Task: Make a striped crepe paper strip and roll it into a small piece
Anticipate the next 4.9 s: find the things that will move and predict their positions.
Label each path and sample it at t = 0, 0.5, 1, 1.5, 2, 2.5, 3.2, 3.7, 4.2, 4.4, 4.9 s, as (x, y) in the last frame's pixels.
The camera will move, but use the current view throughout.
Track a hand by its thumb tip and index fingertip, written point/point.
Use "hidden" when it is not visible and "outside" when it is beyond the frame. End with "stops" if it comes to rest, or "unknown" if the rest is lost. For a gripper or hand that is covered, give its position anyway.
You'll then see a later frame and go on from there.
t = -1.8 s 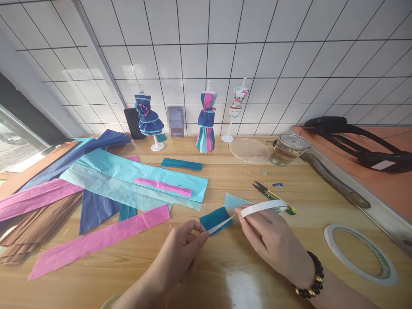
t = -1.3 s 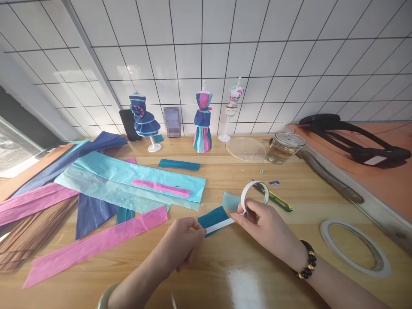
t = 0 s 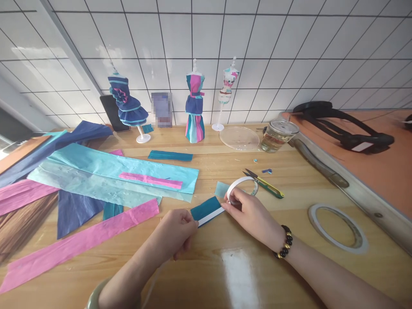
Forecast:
left hand: (198, 225)/(192, 230) (196, 226)/(191, 231) (196, 227)/(193, 232) (198, 226)/(193, 233) (198, 230)/(193, 237) (199, 219)/(189, 232) (195, 220)/(185, 232) (193, 219)/(183, 232) (187, 229)/(180, 241) (194, 234)/(186, 242) (194, 230)/(192, 238)
right hand: (225, 202)/(229, 205) (227, 204)/(229, 207) (225, 204)/(228, 207) (225, 205)/(225, 210) (225, 206)/(220, 210) stops

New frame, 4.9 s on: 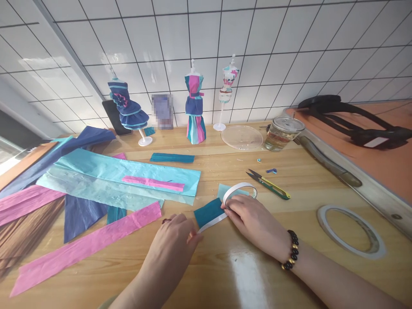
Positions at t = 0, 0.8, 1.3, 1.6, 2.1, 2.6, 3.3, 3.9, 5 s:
white double-sided tape roll: (240, 193) (240, 193) (239, 192) (240, 192) (240, 193) (243, 192) (244, 194) (262, 221) (256, 250)
short dark teal crepe paper rectangle: (209, 213) (210, 213) (208, 211) (209, 211) (209, 210) (208, 209) (207, 212) (202, 210) (196, 214)
left hand: (197, 233)/(194, 242) (198, 233)/(195, 245) (191, 224)/(188, 240) (191, 223)/(187, 239) (190, 221)/(182, 234) (188, 217)/(178, 228) (189, 238)/(181, 251) (202, 228)/(201, 221) (213, 216)/(214, 233)
right hand: (227, 209)/(224, 213) (226, 209)/(225, 213) (225, 208)/(228, 215) (225, 211)/(225, 213) (225, 210)/(225, 214) (227, 208)/(231, 218) (228, 207)/(225, 211) (232, 208)/(220, 213) (235, 235)/(217, 228)

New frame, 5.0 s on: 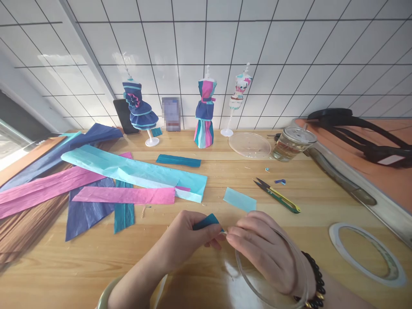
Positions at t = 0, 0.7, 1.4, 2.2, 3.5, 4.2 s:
white double-sided tape roll: (272, 268) (276, 252) (276, 254) (250, 260) hidden hidden
short dark teal crepe paper rectangle: (206, 222) (212, 220) (220, 228) (201, 226) (203, 247) (217, 239)
left hand: (224, 226)/(223, 244) (214, 230)/(215, 242) (185, 210)/(184, 232) (178, 209)/(164, 225) (190, 225)/(181, 239) (196, 230)/(189, 245)
right hand: (248, 248)/(229, 239) (250, 232)/(234, 223) (255, 225)/(240, 220) (239, 232)/(221, 223) (201, 267)/(208, 254) (209, 236)/(209, 243)

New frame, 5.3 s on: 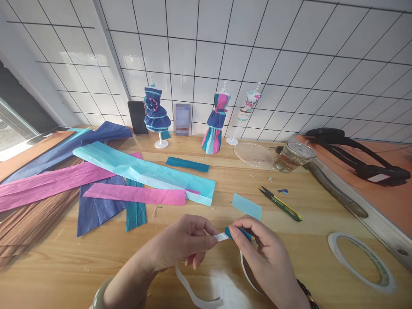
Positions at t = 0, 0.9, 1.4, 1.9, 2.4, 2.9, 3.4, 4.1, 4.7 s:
short dark teal crepe paper rectangle: (238, 233) (244, 230) (245, 229) (246, 227) (248, 226) (249, 227) (249, 227) (248, 225) (246, 223)
left hand: (221, 238)/(219, 246) (224, 244)/(216, 252) (223, 249)/(216, 254) (225, 251)/(217, 256) (225, 254)/(217, 260) (224, 262)/(216, 268) (220, 269)/(214, 279) (219, 273)/(222, 273) (214, 276)/(220, 272)
right hand: (232, 229)/(232, 236) (242, 215)/(238, 221) (241, 214)/(238, 220) (244, 210)/(241, 217) (247, 208)/(243, 213) (248, 206)/(245, 212) (249, 206)/(246, 210) (248, 204)/(245, 209) (246, 202)/(245, 208)

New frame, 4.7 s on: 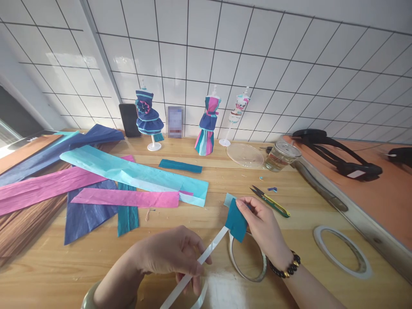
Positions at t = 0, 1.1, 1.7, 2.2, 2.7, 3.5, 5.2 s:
white double-sided tape roll: (248, 256) (248, 256) (248, 256) (248, 256) (248, 256) (263, 274) (306, 294)
short dark teal crepe paper rectangle: (236, 221) (236, 218) (237, 216) (227, 218) (200, 234) (203, 237) (204, 256)
left hand: (206, 276)/(212, 271) (201, 274)/(209, 272) (200, 283)/(209, 276) outside outside (189, 303)/(197, 278) (209, 232)/(232, 219)
right hand: (237, 201)/(236, 207) (238, 199)/(236, 204) (240, 197)/(238, 202) (237, 201)/(236, 210) (216, 226)/(213, 219) (251, 282)/(244, 278) outside/(266, 298)

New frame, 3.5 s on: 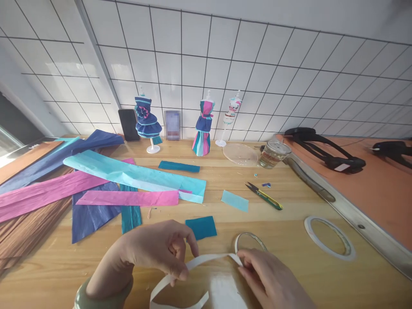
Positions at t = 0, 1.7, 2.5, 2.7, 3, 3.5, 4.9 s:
white double-sided tape roll: (251, 250) (275, 257) (277, 242) (276, 240) (266, 235) (269, 229) hidden
short dark teal crepe paper rectangle: (202, 227) (204, 247) (203, 237) stops
left hand: (190, 283)/(197, 263) (207, 225)/(228, 213) (196, 285)/(200, 286) (194, 296)/(201, 280) (196, 271)/(203, 272) (190, 282)/(194, 268) unknown
right hand: (246, 266)/(240, 264) (286, 293)/(258, 276) (281, 290)/(265, 264) (277, 275)/(261, 259) (266, 257)/(257, 251) (274, 256)/(263, 253) unknown

